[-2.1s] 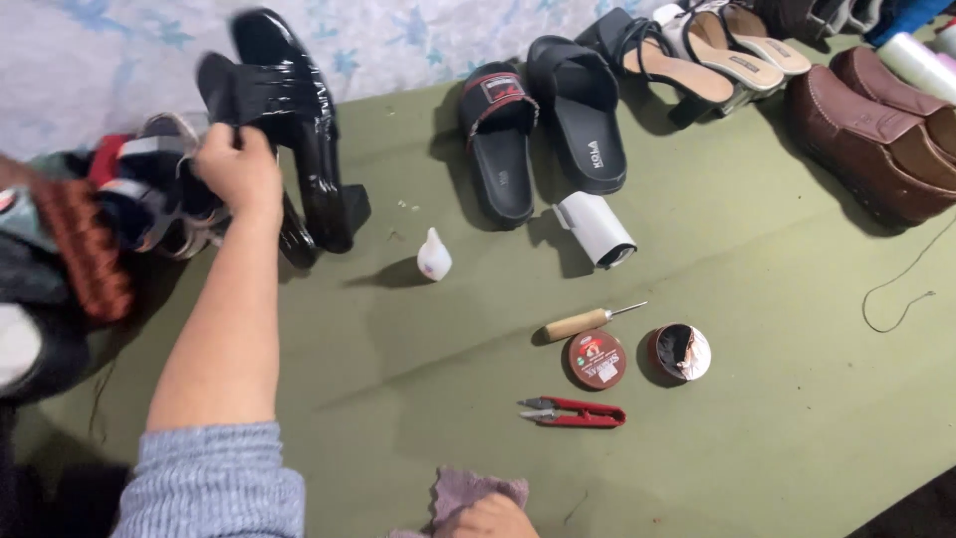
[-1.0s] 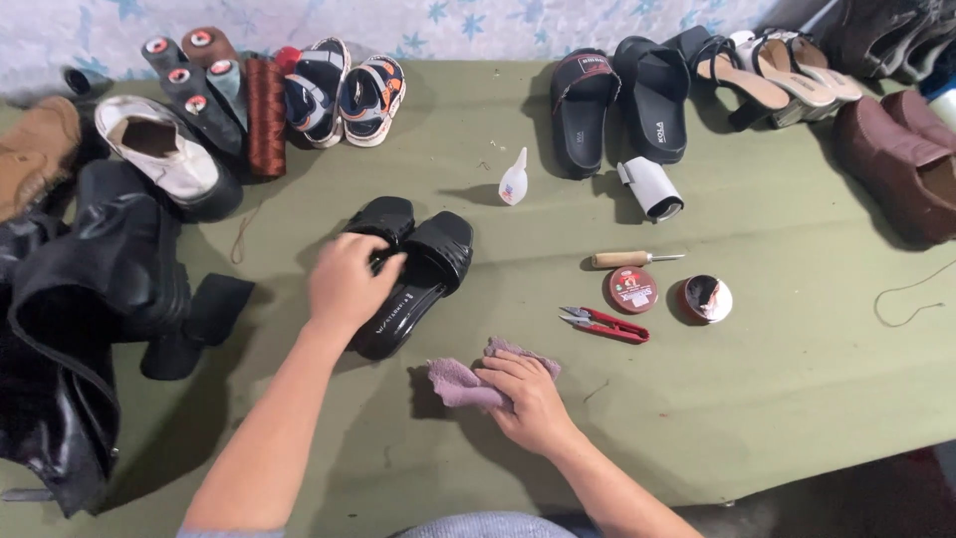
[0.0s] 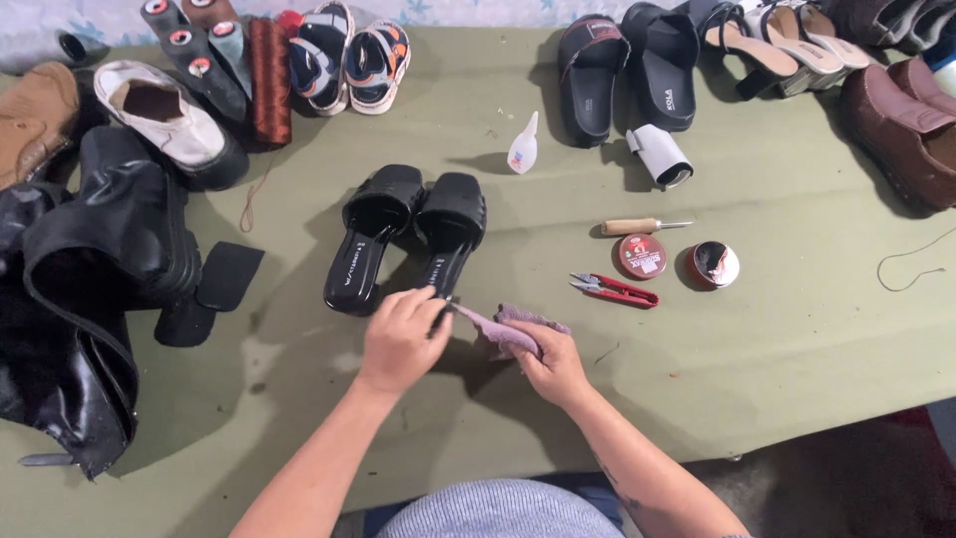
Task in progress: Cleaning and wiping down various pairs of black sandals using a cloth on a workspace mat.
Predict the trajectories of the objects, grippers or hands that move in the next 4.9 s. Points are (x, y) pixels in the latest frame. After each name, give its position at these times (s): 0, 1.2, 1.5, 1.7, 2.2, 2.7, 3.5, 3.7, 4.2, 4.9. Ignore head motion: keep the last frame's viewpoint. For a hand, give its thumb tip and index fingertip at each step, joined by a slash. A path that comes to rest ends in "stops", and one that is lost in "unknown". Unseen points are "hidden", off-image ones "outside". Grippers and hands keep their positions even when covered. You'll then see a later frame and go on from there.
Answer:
glossy black heeled sandal: (445, 244) (470, 245) (470, 238) (469, 238) (470, 242) (471, 238) (469, 239) (468, 226) (470, 238) (475, 240)
pink cloth: (508, 330) (476, 250) (481, 271) (473, 286) (467, 283) (458, 267) (463, 296) (459, 274) (462, 301) (472, 305)
left hand: (449, 314)/(444, 303) (503, 340)/(465, 283) (496, 348)/(483, 314) (495, 350)/(483, 318) (487, 357)/(481, 330) (496, 346)/(477, 305) (497, 340)/(486, 309) (493, 337)/(490, 311) (498, 340)/(487, 336) (500, 341)/(479, 306)
right hand: (511, 344)/(502, 323) (444, 265)/(453, 243) (462, 293)/(458, 256) (457, 324)/(464, 277) (469, 308)/(463, 264) (451, 287)/(452, 246) (449, 333)/(456, 273) (435, 303)/(449, 249) (439, 339)/(455, 276) (451, 338)/(469, 278)

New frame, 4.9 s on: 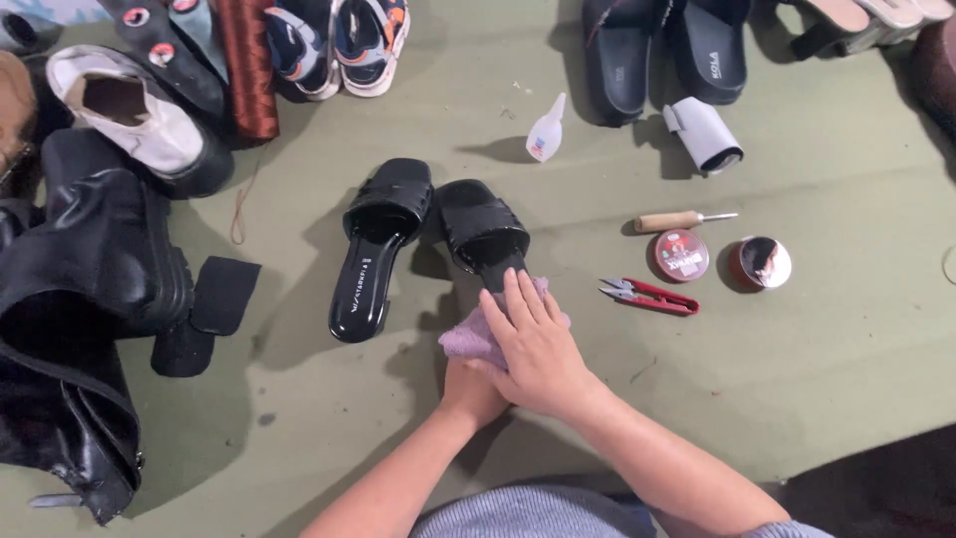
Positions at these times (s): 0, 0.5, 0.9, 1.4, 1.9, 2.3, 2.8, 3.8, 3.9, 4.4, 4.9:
glossy black heeled sandal: (491, 254) (482, 248) (495, 274) (495, 265) (495, 265) (495, 265) (473, 251) (475, 261) (474, 250) stops
pink cloth: (490, 329) (473, 303) (550, 399) (552, 371) (505, 342) (506, 276) (500, 277) (482, 274) (494, 286) (485, 263) (477, 276)
left hand: (520, 358)/(496, 321) (512, 367)/(495, 328) (510, 366)/(494, 318) (496, 367)/(505, 340) (476, 319)/(483, 330) (467, 308)/(445, 283) (510, 351)/(479, 299) (512, 367)/(487, 310) stops
right hand: (468, 367)/(485, 296) (474, 326)/(475, 276) (543, 416)/(524, 376) (608, 320)/(523, 316) (564, 328)/(559, 320) (535, 314)/(529, 279) (497, 298)/(499, 260) (444, 283)/(466, 250) (456, 306)/(459, 251) (443, 284)/(476, 267) (455, 292)/(463, 248)

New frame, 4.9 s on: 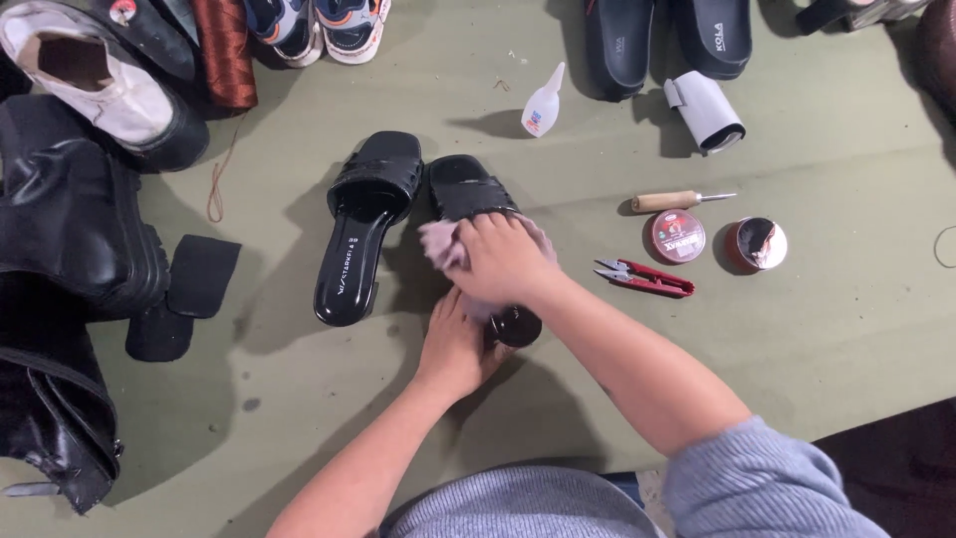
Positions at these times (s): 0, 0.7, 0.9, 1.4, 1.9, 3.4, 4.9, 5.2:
glossy black heeled sandal: (480, 224) (484, 222) (481, 223) (480, 213) (481, 219) (504, 265) (503, 284) (501, 293)
pink cloth: (478, 254) (467, 252) (474, 249) (487, 259) (485, 282) (520, 309) (543, 185) (490, 192)
left hand: (512, 346)/(489, 295) (510, 345)/(490, 292) (513, 343)/(488, 291) (509, 343)/(487, 288) (495, 345)/(495, 297) (501, 359)/(478, 285) (510, 307)/(472, 263) (501, 307)/(468, 275)
right hand: (455, 270)/(464, 224) (462, 271)/(464, 229) (462, 271)/(472, 243) (473, 290)/(470, 231) (487, 327)/(484, 265) (518, 292)/(514, 258) (556, 219)/(561, 190) (470, 231)/(465, 189)

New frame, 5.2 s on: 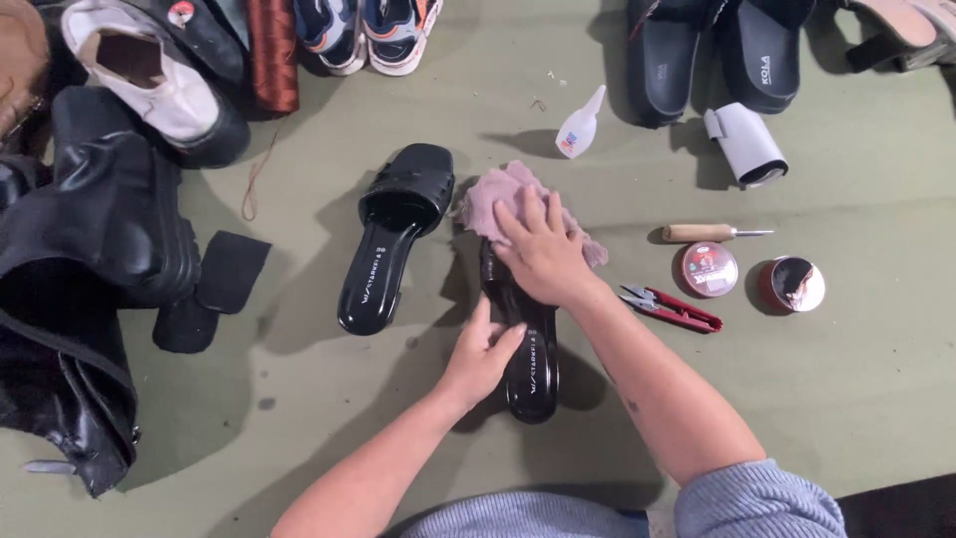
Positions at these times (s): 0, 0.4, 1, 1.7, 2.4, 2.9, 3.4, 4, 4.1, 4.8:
glossy black heeled sandal: (523, 317) (528, 321) (526, 313) (526, 321) (527, 329) (529, 337) (538, 345) stops
pink cloth: (518, 214) (527, 273) (524, 248) (518, 232) (514, 267) (507, 261) (518, 267) (518, 263) (519, 261) (512, 272)
left hand: (521, 331)/(489, 294) (516, 337)/(521, 306) (518, 329)/(502, 286) (515, 328)/(491, 289) (509, 341)/(518, 323) (521, 344)/(511, 313) (538, 390)/(487, 331) (545, 444)/(539, 379) (546, 445)/(540, 379) (548, 447)/(538, 371)
right hand: (495, 251)/(493, 208) (520, 332)/(506, 305) (552, 257)/(551, 219) (510, 306)/(503, 278) (471, 310)/(477, 248) (468, 309)/(484, 239) (490, 287)/(498, 235) (477, 318)/(493, 234) (480, 323)/(490, 238) (467, 299)/(486, 233)

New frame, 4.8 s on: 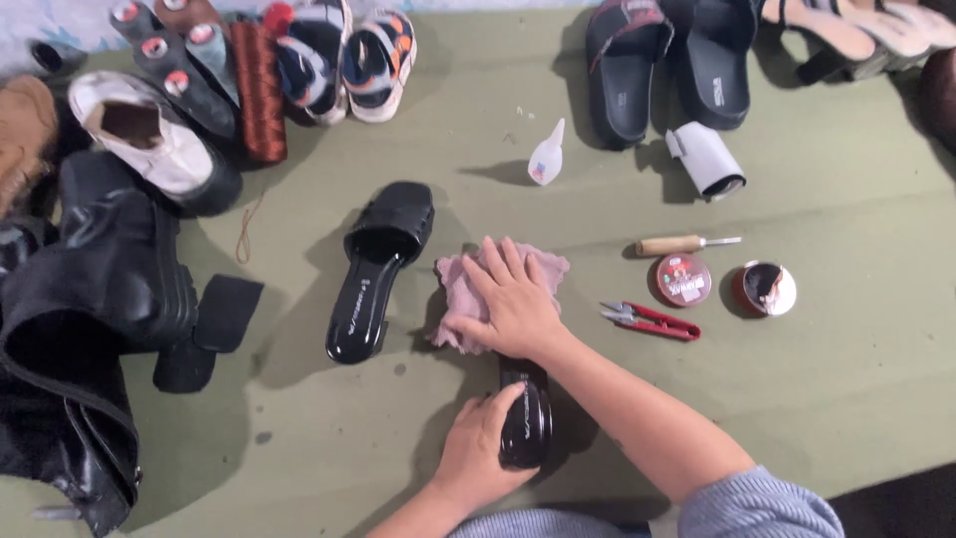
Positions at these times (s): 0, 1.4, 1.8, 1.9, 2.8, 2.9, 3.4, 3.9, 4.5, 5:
glossy black heeled sandal: (521, 369) (520, 378) (519, 364) (519, 366) (519, 375) (518, 366) (518, 358) (426, 316) (312, 200) (333, 200)
glossy black heeled sandal: (378, 271) (378, 271) (378, 271) (378, 271) (378, 271) (378, 271) (378, 271) (378, 271) (378, 271) (437, 307)
pink cloth: (490, 293) (501, 316) (508, 344) (502, 324) (492, 321) (495, 332) (546, 366) (568, 363) (538, 382) (545, 358)
left hand: (537, 463)/(522, 387) (536, 462)/(515, 387) (539, 458)/(522, 391) (539, 457)/(522, 396) (531, 466)/(526, 397) (532, 465)/(526, 400) (554, 463)/(528, 403) (387, 377)/(374, 317) (317, 259)/(248, 228) (480, 381)/(451, 325)
right hand: (448, 321)/(464, 258) (464, 343)/(472, 275) (502, 364)/(489, 320) (491, 339)/(483, 298) (472, 324)/(473, 279) (480, 346)/(483, 293) (579, 352)/(585, 382) (603, 352)/(597, 382) (562, 365)/(555, 384) (576, 350)/(568, 369)

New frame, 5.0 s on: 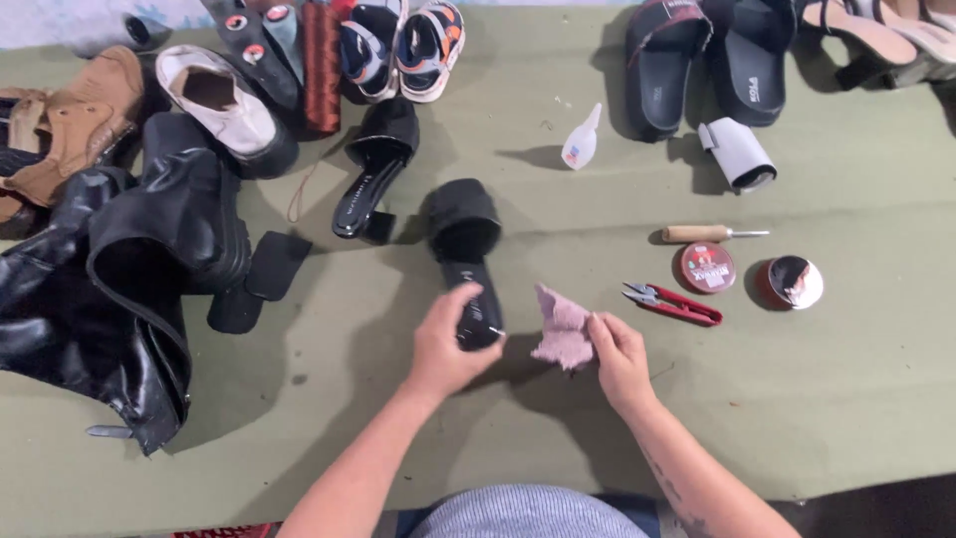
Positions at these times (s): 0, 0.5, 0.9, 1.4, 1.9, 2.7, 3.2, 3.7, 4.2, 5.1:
glossy black heeled sandal: (468, 263) (523, 301) (530, 302) (522, 310) (524, 312) (526, 312) (522, 294) (524, 291) (525, 302) (525, 300)
pink cloth: (565, 329) (508, 271) (512, 289) (507, 255) (510, 255) (517, 267) (510, 309) (509, 312) (494, 308) (500, 307)
left hand: (501, 342)/(478, 286) (542, 390)/(529, 332) (546, 401)/(528, 346) (553, 400)/(536, 347) (554, 403)/(535, 346) (555, 403)/(528, 352) (538, 393)/(532, 361) (553, 395)/(516, 354) (543, 396)/(498, 348) (540, 396)/(504, 348)
right hand: (595, 322)/(586, 341) (482, 278)/(498, 235) (486, 313)/(493, 256) (498, 256)/(508, 220) (499, 259)/(503, 226) (527, 297)/(535, 306) (494, 326)/(511, 303) (504, 318)/(522, 313) (510, 320)/(508, 298) (506, 309)/(513, 283)

